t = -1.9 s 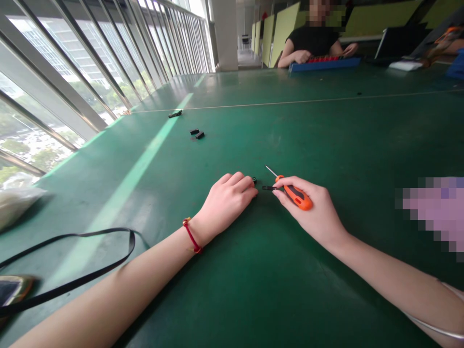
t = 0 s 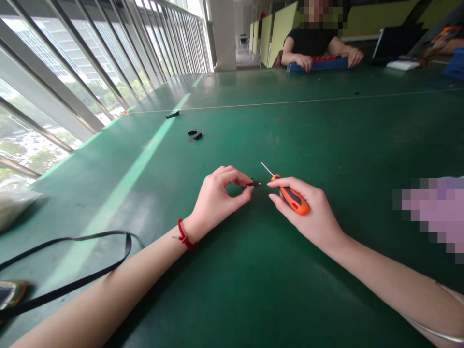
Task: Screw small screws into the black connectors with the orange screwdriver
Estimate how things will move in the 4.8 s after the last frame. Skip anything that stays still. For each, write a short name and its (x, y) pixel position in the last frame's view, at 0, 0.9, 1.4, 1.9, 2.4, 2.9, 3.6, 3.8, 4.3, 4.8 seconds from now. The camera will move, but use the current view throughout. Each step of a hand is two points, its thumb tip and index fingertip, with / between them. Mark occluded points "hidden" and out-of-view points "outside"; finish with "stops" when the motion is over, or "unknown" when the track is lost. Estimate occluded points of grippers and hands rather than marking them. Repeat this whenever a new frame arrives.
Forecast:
orange and black screwdriver: (286, 191) (286, 193) (299, 195) (297, 204) (297, 199) (300, 196) (300, 193) (300, 207) (298, 198) (303, 194)
small black connector: (252, 183) (246, 181) (243, 180) (242, 182) (241, 182) (242, 183) (246, 186) stops
right hand: (274, 198)/(269, 192) (273, 196)/(268, 193) (286, 195)/(285, 189) (285, 199)/(288, 200) (283, 196)/(290, 193) (286, 196)/(294, 181) (286, 201)/(305, 185) (279, 199)/(289, 197) (283, 203)/(296, 191) (284, 201)/(300, 182)

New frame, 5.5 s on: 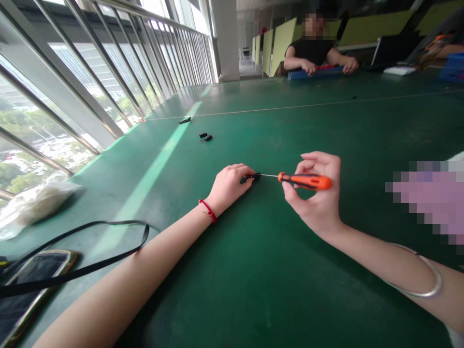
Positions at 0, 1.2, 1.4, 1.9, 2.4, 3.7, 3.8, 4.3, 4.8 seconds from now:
right hand: (282, 185)/(298, 163) (283, 182)/(292, 171) (282, 182)/(290, 176) (282, 185)/(291, 172) (284, 180)/(292, 170) (281, 184)/(289, 172) (280, 183)/(285, 178) (281, 184)/(286, 169) (282, 183)/(287, 176)

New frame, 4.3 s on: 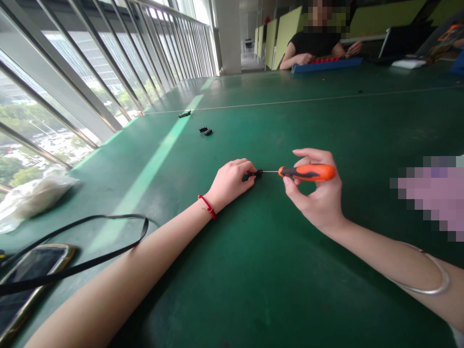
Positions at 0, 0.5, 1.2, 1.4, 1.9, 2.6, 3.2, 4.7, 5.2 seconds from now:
orange and black screwdriver: (299, 173) (301, 184) (299, 182) (303, 185) (303, 176) (303, 185) (285, 140) (277, 129) (279, 130)
right hand: (283, 179)/(288, 164) (284, 179)/(289, 171) (281, 181)/(288, 171) (280, 180)/(290, 177) (284, 180)/(293, 170) (282, 180)/(293, 177) (271, 119)/(278, 144) (268, 107)/(279, 123) (269, 109)/(277, 118)

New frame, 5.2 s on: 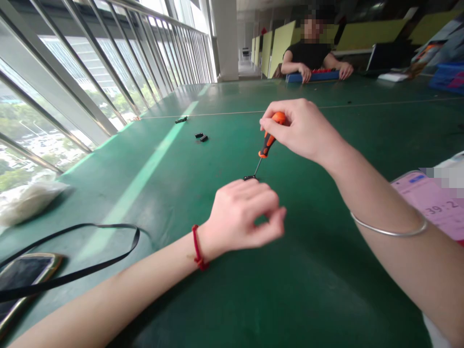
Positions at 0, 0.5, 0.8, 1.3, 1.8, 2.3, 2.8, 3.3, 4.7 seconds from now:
orange and black screwdriver: (269, 141) (267, 140) (268, 140) (266, 139) (281, 163) (314, 221) (332, 245) (338, 251) (334, 259)
small black connector: (250, 178) (248, 179) (247, 179) (247, 178) (257, 201) (260, 235) (261, 235) (260, 233) (265, 234)
left hand: (281, 215)/(266, 224) (243, 182)/(248, 179) (242, 182)/(248, 179) (247, 182)/(249, 179) (256, 202)/(259, 201) (261, 236)/(264, 232) (262, 239)/(265, 234) (262, 237)/(266, 233) (267, 237)/(266, 233)
right hand: (259, 122)/(267, 130) (255, 126)/(264, 132) (260, 128)/(266, 128) (256, 125)/(262, 129) (271, 149)/(275, 143) (293, 198)/(309, 199) (318, 232)/(327, 213) (330, 242)/(333, 221) (310, 264)/(323, 231)

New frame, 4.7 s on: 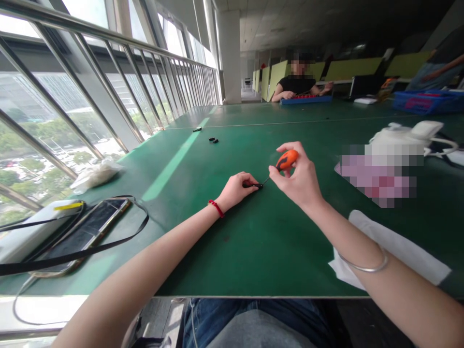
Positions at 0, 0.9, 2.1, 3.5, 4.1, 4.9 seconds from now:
right hand: (270, 168)/(276, 156) (273, 166)/(277, 156) (271, 165)/(276, 162) (280, 162)/(284, 164) (277, 161)/(283, 165) (273, 162)/(280, 166)

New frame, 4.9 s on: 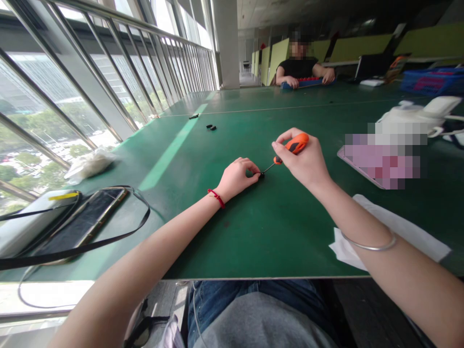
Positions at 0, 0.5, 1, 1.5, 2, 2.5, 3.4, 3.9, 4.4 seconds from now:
right hand: (274, 145)/(280, 150) (273, 144)/(284, 157) (275, 150)/(279, 144) (272, 150)/(277, 152) (271, 156)/(272, 144) (268, 155)/(272, 153) (269, 155)/(274, 139) (271, 152)/(275, 153) (272, 155)/(273, 144)

